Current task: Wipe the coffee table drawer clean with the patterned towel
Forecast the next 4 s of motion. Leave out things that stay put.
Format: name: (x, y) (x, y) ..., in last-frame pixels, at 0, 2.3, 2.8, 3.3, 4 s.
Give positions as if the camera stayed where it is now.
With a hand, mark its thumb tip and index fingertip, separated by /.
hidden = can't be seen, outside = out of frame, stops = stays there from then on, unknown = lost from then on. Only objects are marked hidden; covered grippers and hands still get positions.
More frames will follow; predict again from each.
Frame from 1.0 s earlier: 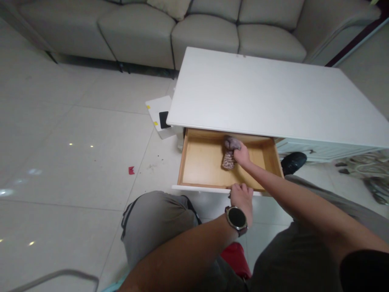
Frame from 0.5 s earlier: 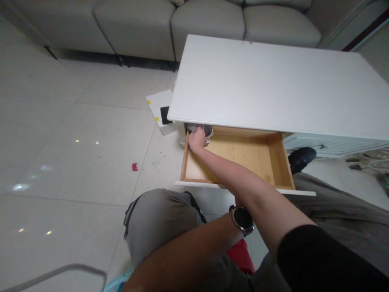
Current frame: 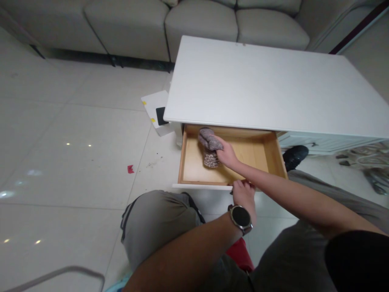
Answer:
brown patterned towel: (210, 146) (201, 130) (236, 138) (246, 141) (260, 146)
right hand: (217, 151)/(207, 135) (193, 134)/(190, 123) (238, 147)/(231, 143) unknown

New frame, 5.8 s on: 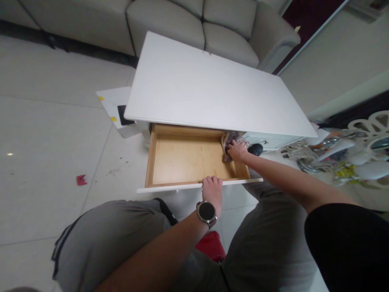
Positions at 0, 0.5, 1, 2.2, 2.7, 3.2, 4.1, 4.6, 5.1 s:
brown patterned towel: (232, 144) (230, 142) (234, 161) (178, 174) (208, 173) (221, 148) (190, 152) (234, 147) (263, 138)
left hand: (215, 185)/(216, 183) (215, 185)/(216, 182) (215, 185)/(217, 182) (226, 201)/(233, 198) (227, 197)/(233, 193) (232, 200)/(230, 197) (230, 199)/(229, 198) (217, 194)/(221, 188) (211, 181)/(216, 170)
right hand: (232, 155)/(228, 155) (230, 150)/(227, 150) (230, 166)/(230, 163) (178, 177)/(173, 178) (213, 174)/(210, 176) (227, 153)/(220, 149) (198, 161)/(190, 155) (239, 145)/(235, 144) (267, 148)/(264, 135)

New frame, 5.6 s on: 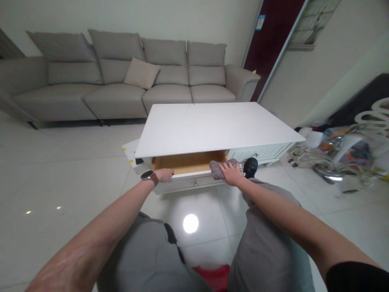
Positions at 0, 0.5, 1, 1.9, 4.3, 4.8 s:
brown patterned towel: (222, 169) (175, 177) (173, 178) (236, 176) (213, 182) (217, 178)
left hand: (170, 182)/(174, 177) (145, 185)/(149, 181) (159, 171)/(159, 172) (159, 181)/(171, 183) (166, 177)/(172, 175) (166, 177)/(171, 176)
right hand: (221, 177)/(217, 165) (169, 181)/(165, 174) (175, 189)/(169, 174) (236, 171)/(234, 170) (220, 178)/(219, 176) unknown

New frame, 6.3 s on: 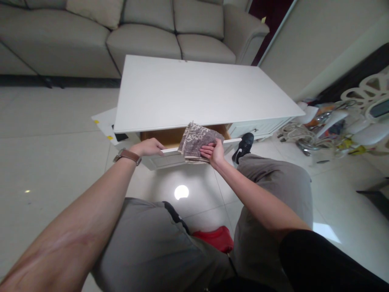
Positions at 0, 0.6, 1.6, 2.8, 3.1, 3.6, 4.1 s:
brown patterned towel: (198, 143) (199, 145) (195, 152) (176, 155) (145, 160) (141, 158) (157, 151)
wooden drawer with white front: (186, 145) (185, 145) (196, 140) (196, 141) (195, 143) (194, 143) (192, 139)
left hand: (164, 154)/(167, 155) (164, 154)/(168, 155) (193, 143)/(191, 136) (180, 156)/(176, 146) (149, 161)/(142, 153) (144, 156)/(135, 151) (158, 148)/(157, 145)
right hand: (214, 139)/(210, 142) (202, 148)/(207, 138) (196, 152)/(195, 141) (208, 148)/(204, 142) (208, 149)/(207, 144) (213, 148)/(209, 142) (212, 144)/(210, 139)

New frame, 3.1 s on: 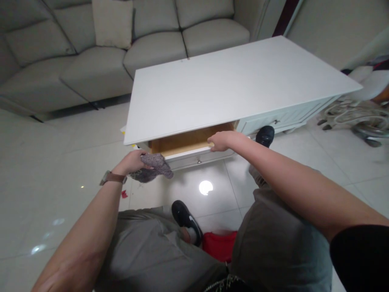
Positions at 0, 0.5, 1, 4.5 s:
brown patterned towel: (151, 166) (149, 164) (161, 157) hidden
left hand: (154, 168)/(150, 160) (151, 163)/(144, 159) (162, 155)/(161, 152) unknown
right hand: (210, 153)/(210, 146) (214, 151)/(213, 144) (215, 146)/(215, 140) (208, 148)/(205, 141)

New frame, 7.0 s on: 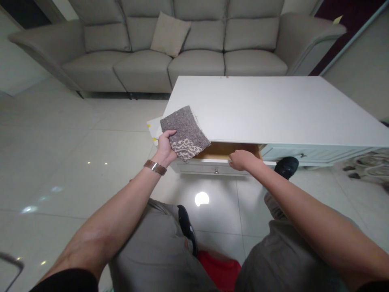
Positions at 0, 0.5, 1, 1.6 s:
brown patterned towel: (184, 134) (192, 139) (195, 142) (196, 143)
wooden drawer with white front: (218, 159) (219, 164) (219, 167) (219, 170)
left hand: (177, 132)/(179, 127) (185, 135)/(188, 132) (188, 137)/(190, 134) (190, 139)/(192, 135)
right hand: (231, 163)/(233, 161) (234, 173)/(231, 172) unknown

